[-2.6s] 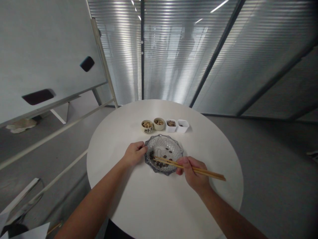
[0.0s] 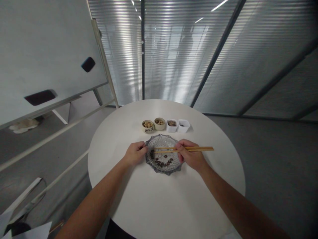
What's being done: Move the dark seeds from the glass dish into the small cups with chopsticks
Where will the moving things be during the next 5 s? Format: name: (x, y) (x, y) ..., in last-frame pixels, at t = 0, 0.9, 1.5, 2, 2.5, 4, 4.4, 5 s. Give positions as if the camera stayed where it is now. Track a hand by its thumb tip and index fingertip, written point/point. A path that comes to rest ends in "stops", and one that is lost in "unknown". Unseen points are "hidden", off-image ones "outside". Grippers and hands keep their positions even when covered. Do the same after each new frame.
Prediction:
pair of wooden chopsticks: (185, 149) (184, 149) (195, 149) (185, 146) (191, 149) (218, 132) (203, 149) (200, 149)
right hand: (176, 144)/(176, 151) (177, 141)/(174, 148) (187, 142)/(186, 148) (178, 139)/(177, 144) (184, 143)/(182, 148) (218, 125)/(213, 130) (196, 141)/(193, 146) (194, 141)/(191, 146)

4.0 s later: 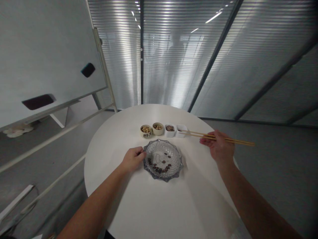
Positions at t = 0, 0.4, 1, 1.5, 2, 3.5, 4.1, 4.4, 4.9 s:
pair of wooden chopsticks: (215, 137) (201, 154) (197, 154) (192, 153) (199, 157) (212, 150) (204, 155) stops
right hand: (214, 130)/(210, 135) (194, 146)/(191, 151) (191, 146)/(189, 152) (183, 146)/(181, 152) (191, 148)/(189, 156) (205, 141)/(201, 147) (191, 148)/(192, 154) stops

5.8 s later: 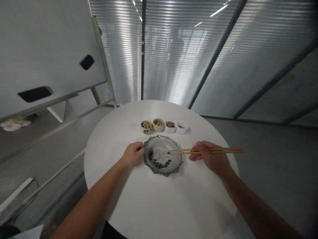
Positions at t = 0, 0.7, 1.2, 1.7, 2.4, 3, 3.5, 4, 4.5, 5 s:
pair of wooden chopsticks: (207, 151) (204, 149) (217, 128) (222, 131) (204, 151) (225, 143) (215, 126) (211, 153) (202, 155) (205, 157)
dark seed: (168, 153) (168, 152) (183, 124) hidden hidden hidden hidden hidden hidden hidden
dark seed: hidden (169, 161) (169, 161) (169, 161) (169, 160) (177, 139) hidden hidden hidden hidden
right hand: (196, 142)/(194, 150) (195, 140)/(193, 149) (212, 119)/(209, 125) (222, 121)/(213, 128) (196, 143)/(194, 152) (220, 130)/(212, 139) (217, 116)/(210, 123) (206, 142)/(199, 152) (196, 145)/(192, 156) (198, 146)/(193, 156)

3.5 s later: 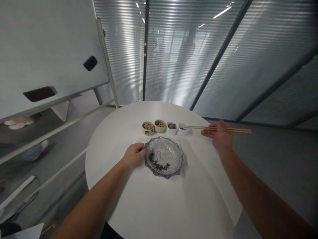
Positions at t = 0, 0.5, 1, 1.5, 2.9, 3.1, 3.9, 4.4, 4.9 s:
pair of wooden chopsticks: (218, 129) (213, 156) (204, 158) (207, 160) (202, 161) (203, 161) (207, 161) stops
right hand: (219, 118)/(212, 125) (208, 145)/(201, 155) (198, 148)/(194, 158) (199, 148)/(195, 159) (199, 150)/(192, 160) stops

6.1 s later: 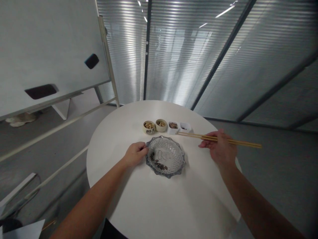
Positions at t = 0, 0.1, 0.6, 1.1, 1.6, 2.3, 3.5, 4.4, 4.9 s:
pair of wooden chopsticks: (219, 139) (207, 146) (186, 151) (186, 151) (186, 154) (191, 155) (186, 157) (204, 152) (217, 133)
right hand: (218, 128)/(208, 136) (206, 136)/(196, 143) (181, 142)/(177, 151) (183, 141)/(177, 150) (180, 146)/(175, 154) (188, 145)/(181, 153) (180, 149)/(175, 156) (203, 140)/(194, 147) (218, 124)/(210, 130)

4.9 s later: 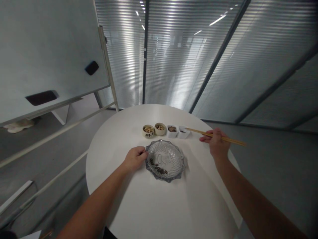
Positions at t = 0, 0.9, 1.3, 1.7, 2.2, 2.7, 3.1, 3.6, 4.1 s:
pair of wooden chopsticks: (215, 136) (185, 160) (191, 160) (190, 160) (188, 162) (191, 161) (188, 160) (186, 160) (185, 158)
right hand: (216, 127)/(208, 133) (179, 150)/(175, 159) (187, 150)/(182, 158) (184, 152)/(180, 159) (181, 152)/(177, 160) (185, 152)/(180, 160) (181, 150)/(179, 159) (180, 151)/(176, 160) (179, 149)/(176, 158)

